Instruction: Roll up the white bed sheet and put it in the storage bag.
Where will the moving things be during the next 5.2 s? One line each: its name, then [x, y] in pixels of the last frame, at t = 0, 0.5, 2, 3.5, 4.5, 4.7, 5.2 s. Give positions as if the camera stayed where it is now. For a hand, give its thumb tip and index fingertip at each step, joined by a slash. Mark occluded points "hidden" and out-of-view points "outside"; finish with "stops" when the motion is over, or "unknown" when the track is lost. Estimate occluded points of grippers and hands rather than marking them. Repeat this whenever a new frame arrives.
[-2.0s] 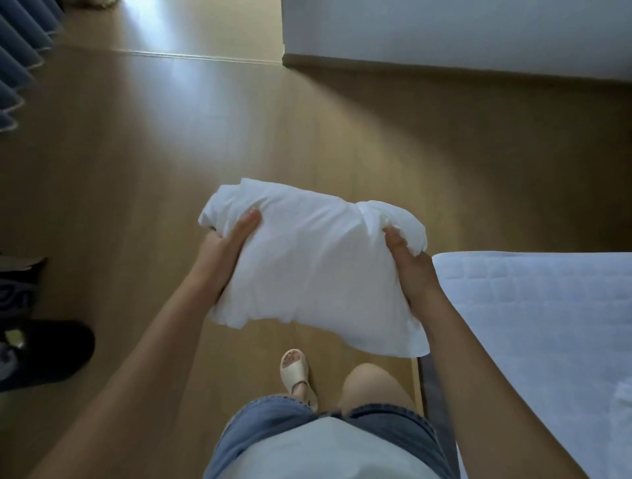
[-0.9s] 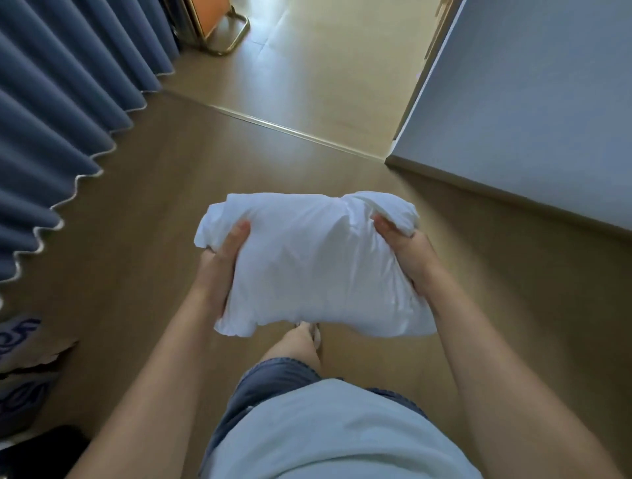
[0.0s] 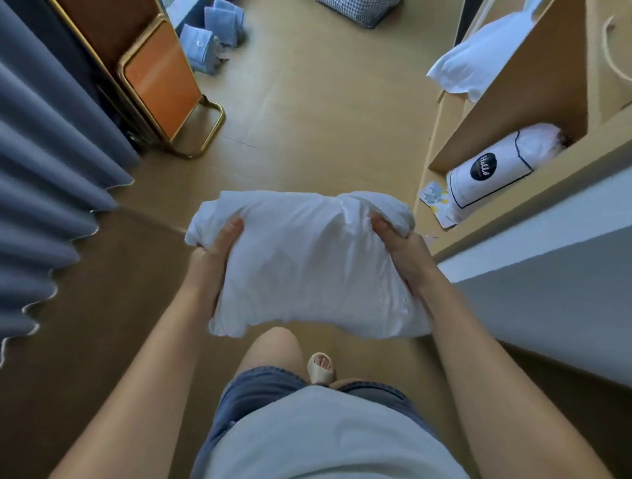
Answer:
rolled white bed sheet: [308, 260] [321, 61] outside outside outside outside outside
houndstooth storage bag: [360, 10] [360, 10] [360, 10] outside outside outside outside
left hand: [240, 213]/[242, 224] outside/[266, 23] outside outside outside outside outside
right hand: [370, 213]/[369, 224] [360, 2]/[363, 40] outside outside outside outside outside

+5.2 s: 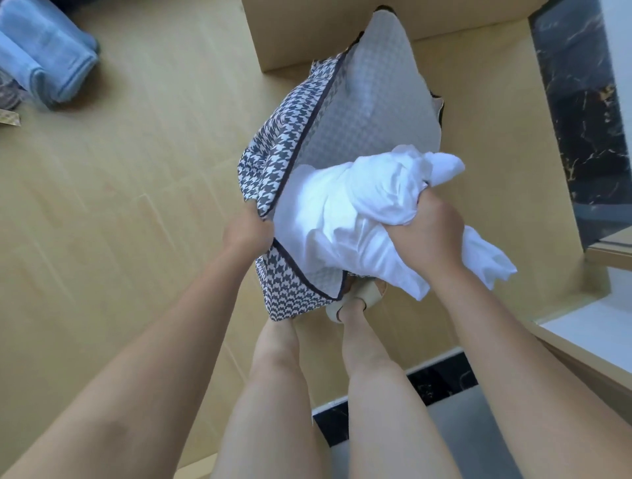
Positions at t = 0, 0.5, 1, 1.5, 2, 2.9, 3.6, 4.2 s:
rolled white bed sheet: [360, 215] [327, 202] [324, 212] [320, 221] stops
houndstooth storage bag: [331, 153] [324, 161] [331, 182] [339, 184] [353, 196] [385, 198] [618, 123] [483, 178]
left hand: [262, 219]/[261, 213] [245, 221]/[252, 217] [254, 232]/[265, 215] [274, 254]/[281, 251] [297, 253]/[291, 256] [328, 204]/[323, 210] [460, 103]/[480, 98] [378, 217]/[345, 171]
right hand: [385, 211]/[397, 204] [311, 232]/[297, 218] [295, 236]/[288, 223] [322, 282]/[309, 258] [348, 272]/[360, 274] [401, 218]/[389, 221] outside [487, 252]/[503, 228]

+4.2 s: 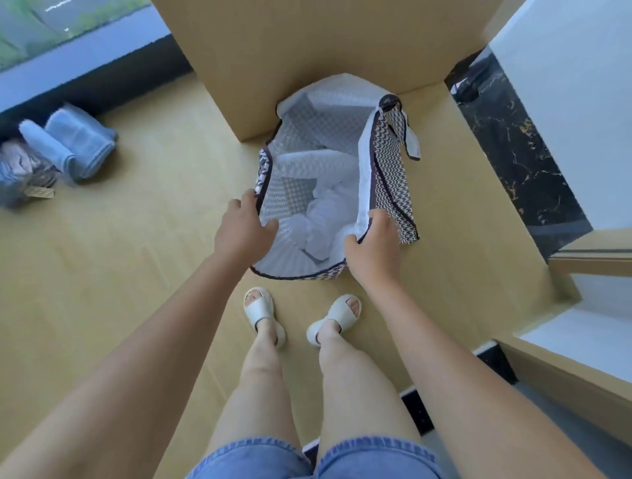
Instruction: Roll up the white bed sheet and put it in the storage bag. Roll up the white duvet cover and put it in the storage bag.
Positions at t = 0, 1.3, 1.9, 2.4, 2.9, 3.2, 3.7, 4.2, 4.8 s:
left hand: [273, 217]/[252, 190] outside outside outside outside outside outside outside outside
right hand: [355, 234]/[367, 218] outside outside outside outside outside outside outside unknown

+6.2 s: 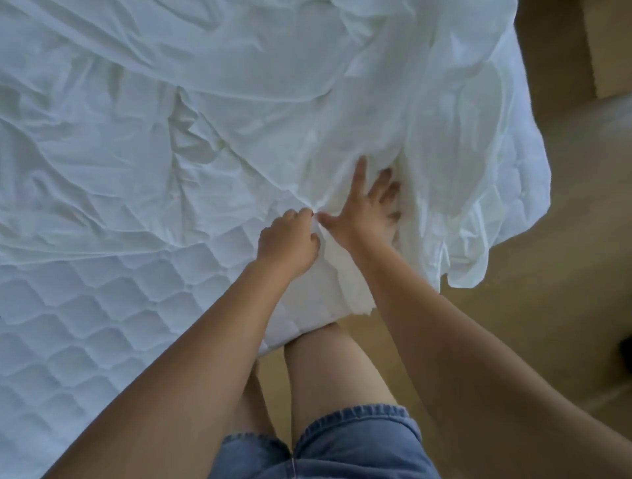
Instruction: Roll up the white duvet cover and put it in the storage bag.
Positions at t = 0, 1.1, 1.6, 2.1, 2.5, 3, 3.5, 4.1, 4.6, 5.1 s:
white duvet cover: [267, 114] [138, 150] [88, 167] [90, 160] [112, 151] [102, 149] [101, 148] [89, 179] [74, 140] [71, 111]
left hand: [311, 230]/[306, 211] [163, 269]/[148, 269] [118, 274]/[106, 270] [165, 285]/[123, 233] [164, 247]/[164, 228] [193, 243]/[127, 183] [177, 259]/[162, 254] [152, 302]/[127, 241] [149, 239]/[87, 166] [137, 208]/[120, 147]
right hand: [319, 213]/[365, 159] [172, 301]/[192, 187] [158, 301]/[122, 246] [122, 259]/[135, 224] [211, 299]/[139, 239] [164, 199]/[167, 179] [208, 275]/[165, 197] [157, 284]/[150, 257] [171, 256]/[123, 184] [152, 236]/[92, 140]

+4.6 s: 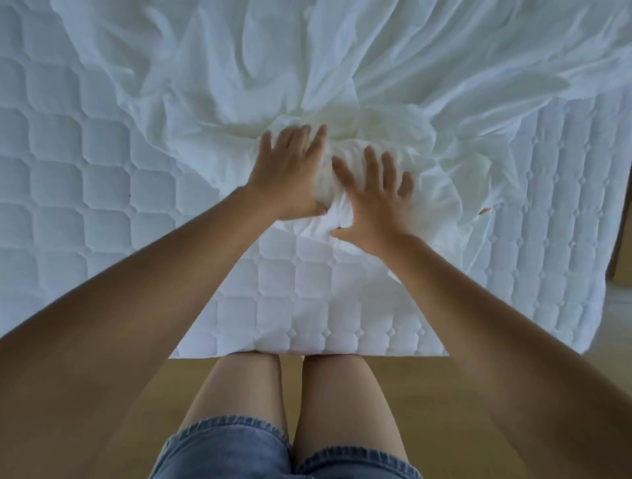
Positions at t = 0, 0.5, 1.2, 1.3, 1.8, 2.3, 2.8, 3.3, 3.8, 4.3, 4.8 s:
white duvet cover: [336, 104] [347, 84] [317, 146] [303, 153] [295, 168] [325, 158] [342, 156] [346, 150] [387, 139] [415, 130] [405, 126]
left hand: [323, 206]/[320, 126] [319, 176]/[340, 124] [266, 290]/[264, 230] [264, 278]/[236, 210] [224, 221]/[186, 203] [305, 274]/[322, 221] [300, 258]/[321, 195] [340, 237]/[324, 148] [431, 240]/[448, 218] [435, 241]/[444, 217] [373, 276]/[424, 215]
right hand: [327, 229]/[336, 154] [334, 207]/[351, 112] [290, 298]/[284, 254] [292, 296]/[286, 248] [288, 297]/[289, 231] [332, 263]/[369, 200] [314, 273]/[345, 226] [344, 265]/[369, 233] [421, 296]/[468, 291] [383, 254]/[435, 244] [405, 228]/[422, 219]

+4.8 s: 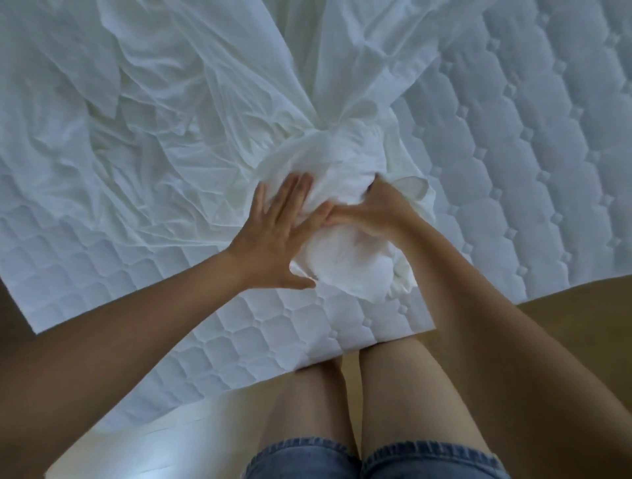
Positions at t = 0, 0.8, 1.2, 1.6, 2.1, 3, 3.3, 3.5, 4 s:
white duvet cover: [252, 123] [252, 128] [242, 120] [224, 169] [215, 161] [178, 131] [169, 125] [171, 137] [214, 212]
left hand: [317, 277]/[329, 194] [309, 243]/[305, 151] [316, 222]/[292, 131] [262, 303]/[261, 209] [307, 285]/[259, 197] [273, 255]/[244, 162] [255, 218]/[228, 143] [263, 220]/[236, 189] [258, 323]/[253, 294]
right hand: [320, 216]/[351, 190] [327, 235]/[322, 157] [315, 183]/[311, 148] [283, 258]/[279, 246] [255, 160]/[263, 172] [265, 198]/[233, 106] [234, 150]/[235, 108] [240, 180]/[244, 148] [276, 253]/[282, 255]

